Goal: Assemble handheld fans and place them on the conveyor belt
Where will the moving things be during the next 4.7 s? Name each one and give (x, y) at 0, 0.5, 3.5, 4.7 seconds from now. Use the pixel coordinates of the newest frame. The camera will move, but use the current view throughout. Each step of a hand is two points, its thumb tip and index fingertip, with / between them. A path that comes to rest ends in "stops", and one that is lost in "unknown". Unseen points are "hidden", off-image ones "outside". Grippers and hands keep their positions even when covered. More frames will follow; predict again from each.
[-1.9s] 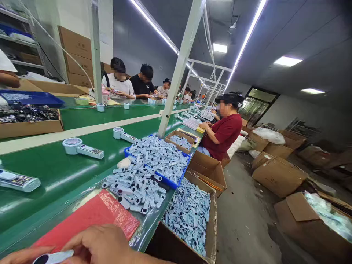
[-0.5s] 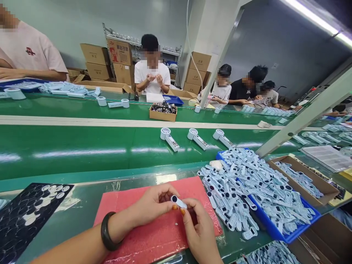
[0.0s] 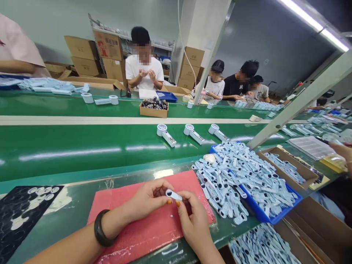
light blue handle cover with black button: (173, 195) (175, 194) (186, 190) (148, 222)
light blue handheld fan body: hidden hidden (156, 210) (149, 221)
left hand: (172, 200)/(172, 195) (172, 197)/(174, 192) (147, 214)/(142, 211) (142, 226)/(148, 220)
right hand: (181, 201)/(176, 198) (181, 201)/(178, 196) (185, 198)/(186, 188) (154, 225)/(146, 208)

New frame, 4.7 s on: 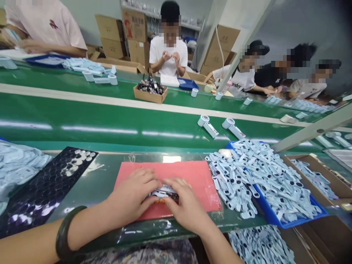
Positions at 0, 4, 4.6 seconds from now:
light blue handheld fan body: (162, 193) (176, 127) (176, 127)
black circuit board panel: hidden outside (114, 179)
left hand: (156, 195)/(161, 192) outside (113, 164)/(119, 169)
right hand: (165, 197)/(160, 182) (152, 166)/(141, 167) (122, 165)/(122, 168)

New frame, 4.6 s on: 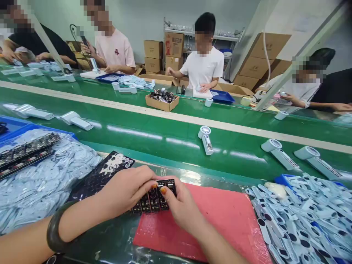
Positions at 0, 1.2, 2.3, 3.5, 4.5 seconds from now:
black circuit board panel: (152, 197) (150, 209) (162, 201) (167, 195) (159, 210)
left hand: (153, 180)/(156, 184) (165, 179)/(162, 183) (168, 179)/(162, 181) (157, 177)/(151, 183) (140, 203)/(140, 203)
right hand: (162, 185)/(159, 185) (159, 191)/(155, 190) (161, 186)/(164, 179) (159, 193)/(162, 182) (154, 227)/(151, 193)

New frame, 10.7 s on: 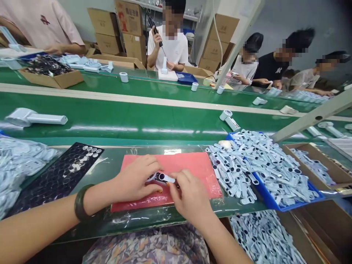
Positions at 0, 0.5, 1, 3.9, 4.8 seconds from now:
light blue handheld fan body: (157, 177) (164, 177) (164, 191) (183, 109) (183, 109)
light blue handheld fan body: (36, 117) (36, 117) (36, 117) (159, 173) (157, 176)
light blue handle cover with black button: (166, 178) (167, 181) (164, 190) hidden hidden
light blue handle cover with black button: hidden hidden hidden (202, 177) (169, 171)
left hand: (163, 185)/(163, 175) (162, 181)/(163, 182) (159, 194)/(164, 187) (170, 172)/(167, 167) (167, 168)/(170, 172)
right hand: (172, 180)/(169, 178) (169, 183)/(167, 179) (166, 196)/(162, 182) (208, 182)/(205, 181) (176, 174)/(175, 174)

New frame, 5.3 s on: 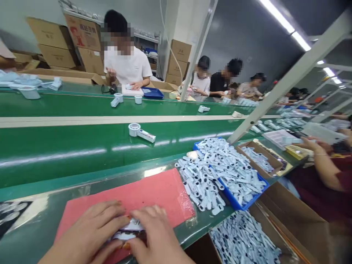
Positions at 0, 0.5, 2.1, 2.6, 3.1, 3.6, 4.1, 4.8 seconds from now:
light blue handheld fan body: (124, 233) (126, 226) (113, 139) stops
light blue handheld fan body: hidden hidden hidden hidden hidden (122, 216) (111, 220) (118, 235)
light blue handle cover with black button: hidden hidden hidden (159, 185) (151, 201) (139, 206) (123, 217) (125, 231)
right hand: (132, 244)/(129, 217) (132, 237)/(128, 216) (185, 172)/(185, 168) (164, 186)/(160, 179) (152, 204)/(152, 196) (143, 210)/(143, 208) (128, 218)/(128, 217) (127, 238)/(124, 222)

